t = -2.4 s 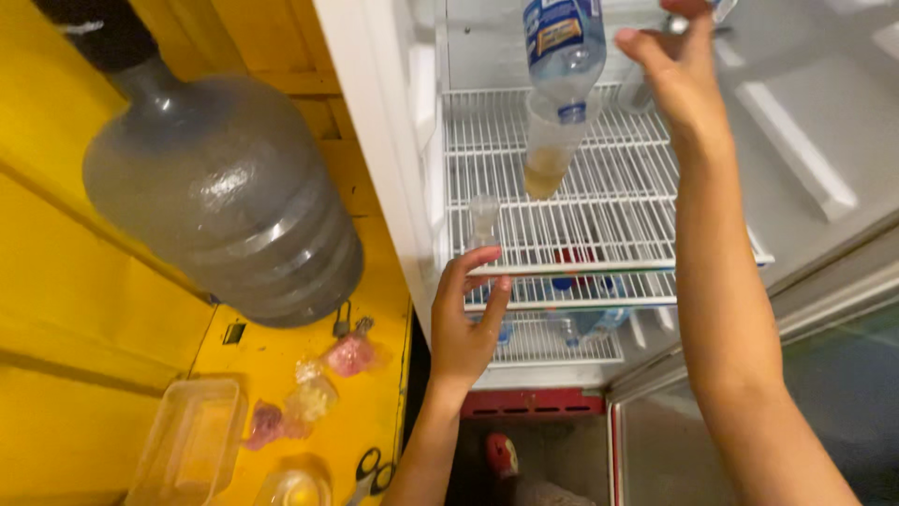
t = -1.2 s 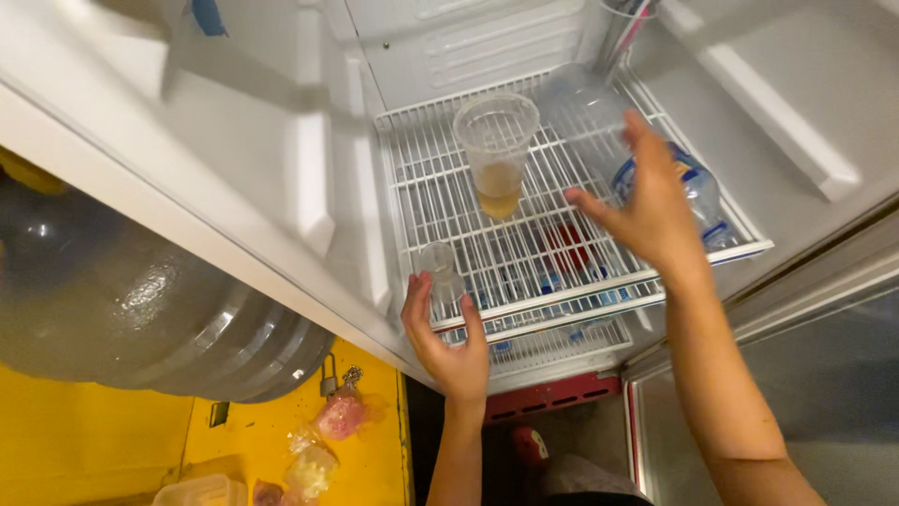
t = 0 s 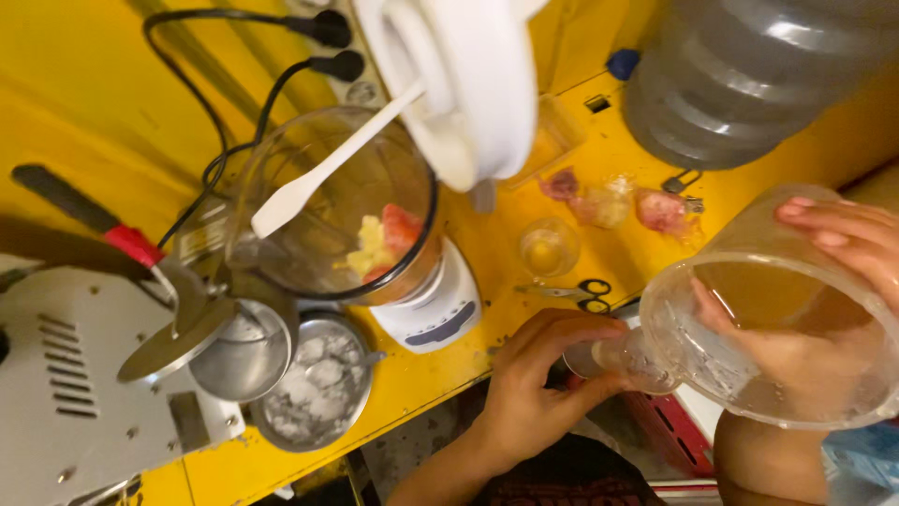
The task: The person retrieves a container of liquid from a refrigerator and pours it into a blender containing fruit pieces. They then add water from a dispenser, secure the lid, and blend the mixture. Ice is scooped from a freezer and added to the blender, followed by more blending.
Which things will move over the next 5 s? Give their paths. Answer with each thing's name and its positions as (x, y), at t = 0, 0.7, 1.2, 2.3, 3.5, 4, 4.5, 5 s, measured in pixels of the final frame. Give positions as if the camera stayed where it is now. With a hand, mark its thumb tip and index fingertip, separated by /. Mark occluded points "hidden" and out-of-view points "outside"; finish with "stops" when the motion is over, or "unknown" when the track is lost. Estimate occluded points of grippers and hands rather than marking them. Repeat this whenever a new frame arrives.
tall clear plastic cup of syrup: (780, 312) (685, 315) (697, 311) (666, 283) (565, 293) (562, 299) outside outside
small clear measuring shot cup: (622, 360) (547, 379) (558, 376) (548, 380) hidden (248, 286) (768, 340) outside
left hand: (627, 384)/(611, 329) (556, 407)/(530, 354) (567, 403)/(539, 349) (561, 407)/(529, 348) (271, 275)/(280, 285) (269, 299)/(238, 289) (769, 373)/(744, 308) outside
right hand: (699, 283)/(815, 237) (631, 286)/(723, 240) (650, 286)/(743, 234) (596, 308)/(700, 236) (533, 326)/(574, 251) (526, 331)/(569, 259) (882, 358)/outside outside

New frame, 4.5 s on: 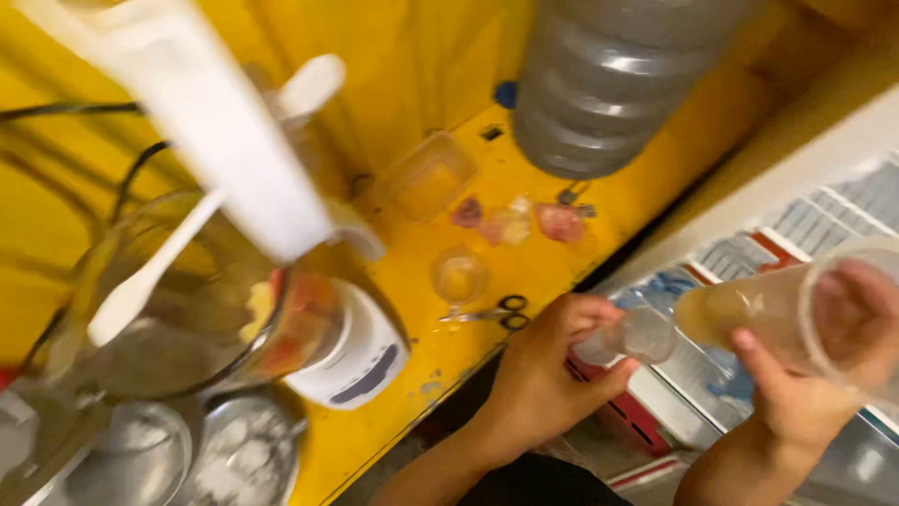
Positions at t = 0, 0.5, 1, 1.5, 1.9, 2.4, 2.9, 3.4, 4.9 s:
tall clear plastic cup of syrup: (794, 312) outside outside outside outside hidden hidden hidden hidden
small clear measuring shot cup: (628, 337) outside outside outside outside hidden hidden hidden hidden
clear measuring cup with handle: (459, 275) (459, 275) (459, 275) (459, 275) (459, 275) (459, 275) (462, 271) (445, 338) (21, 497)
white blender lid: (211, 119) (211, 119) (211, 119) (211, 119) (211, 119) (211, 119) (211, 119) (211, 119) (355, 105)
glass refrigerator door: hidden outside outside outside outside (716, 436) (669, 313) outside outside
left hand: (639, 365)/(610, 310) outside/(888, 225) (819, 424)/(823, 331) outside outside (599, 445)/(594, 394) (473, 311)/(449, 301) (432, 378)/(416, 374) outside
right hand: (726, 330)/(836, 278) outside outside outside outside (721, 428)/(776, 403) (771, 255)/(791, 248) (481, 217)/(500, 182) (375, 151)/(354, 129)

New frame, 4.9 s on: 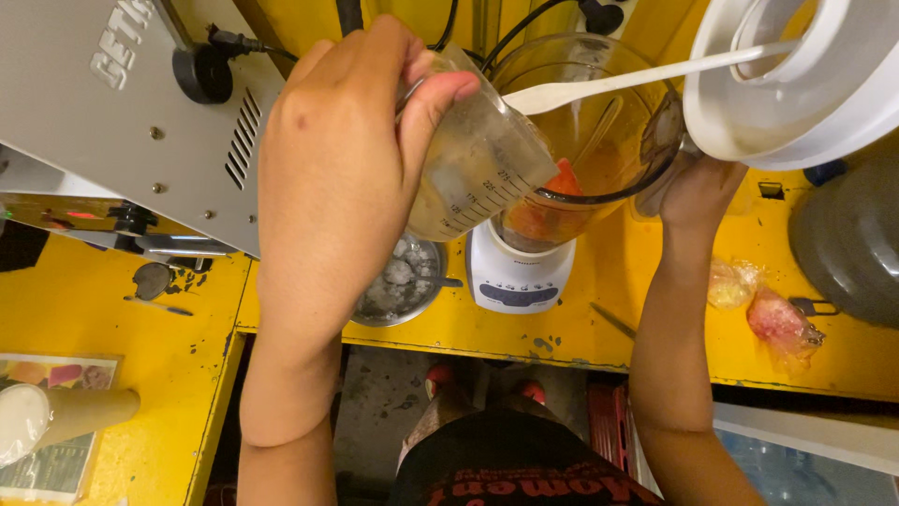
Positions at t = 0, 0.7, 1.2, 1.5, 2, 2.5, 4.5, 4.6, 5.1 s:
clear measuring cup with handle: (471, 155) (478, 147) (485, 142) (492, 139) (501, 138) (430, 245) outside outside outside
white blender lid: (801, 63) (799, 61) (796, 66) (794, 66) (797, 68) (573, 108) hidden hidden hidden
white plastic stirring stick: (646, 74) (646, 74) (646, 74) (646, 74) (646, 74) (595, 58) hidden hidden hidden
left hand: (476, 80)/(407, 85) (490, 69)/(436, 37) (514, 60)/(453, 24) (518, 53)/(463, 16) (522, 48)/(463, 21) (353, 252)/(357, 245) outside outside outside
right hand: (726, 121)/(720, 89) (730, 120)/(712, 91) (731, 120)/(715, 89) (728, 121)/(708, 92) (736, 121)/(713, 93) (691, 116)/(701, 110) unknown

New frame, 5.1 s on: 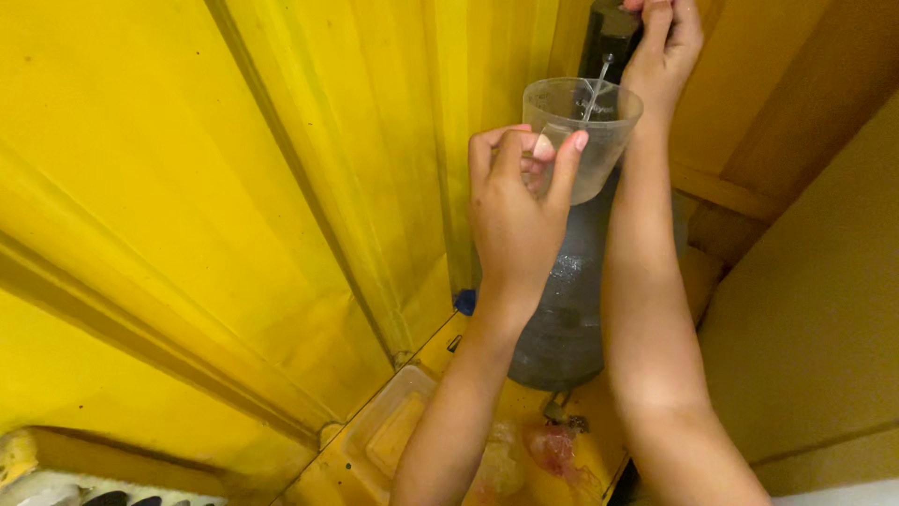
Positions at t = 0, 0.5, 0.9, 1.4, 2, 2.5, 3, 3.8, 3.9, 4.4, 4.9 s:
left hand: (579, 141)/(545, 152) (581, 137)/(550, 149) (575, 144)/(546, 154) (570, 145)/(543, 156) (567, 147)/(541, 156) (562, 146)/(536, 155) (560, 146)/(535, 156) stops

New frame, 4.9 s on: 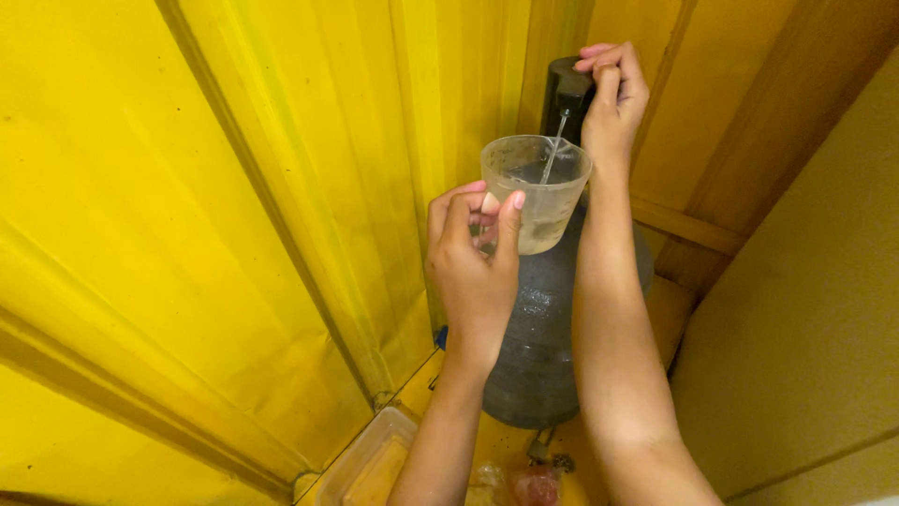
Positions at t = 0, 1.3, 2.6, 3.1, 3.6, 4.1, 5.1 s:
clear measuring cup with handle: (535, 193) outside outside outside outside outside outside
left hand: (517, 196)/(498, 207) outside outside outside outside outside unknown
right hand: (605, 61)/(595, 74) outside/(340, 495) outside outside outside outside outside

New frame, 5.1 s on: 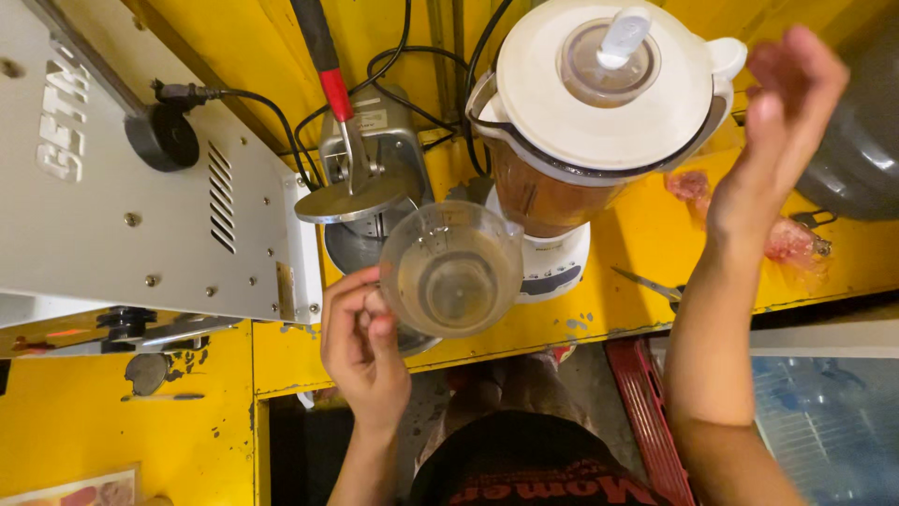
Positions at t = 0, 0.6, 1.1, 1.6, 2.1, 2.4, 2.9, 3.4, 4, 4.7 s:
clear measuring cup with handle: (452, 270) (442, 194) (452, 141) (460, 137) (451, 165) (439, 274) (441, 295) (478, 314) (490, 315) (550, 310)
white blender lid: (604, 82) (619, 71) (619, 65) (616, 67) (617, 69) (606, 80) stops
white plastic stirring stick: (622, 39) (658, 17) (660, 11) (654, 12) (650, 16) (620, 41) (620, 41) (628, 38) (638, 35) (643, 34)
left hand: (380, 313)/(386, 296) (367, 220)/(373, 216) (391, 100)/(369, 112) (411, 83)/(375, 95) (380, 165)/(369, 170) (364, 296)/(377, 290) (376, 325)/(386, 312) (408, 333)/(417, 324) (424, 327)/(432, 318) (490, 315)/(501, 308)
right hand: (752, 110)/(777, 61) (745, 41)/(724, 49) (736, 42)/(715, 50) (733, 38)/(708, 57) (739, 35)/(720, 38) (632, 193)/(696, 152) (527, 286)/(590, 226) unknown

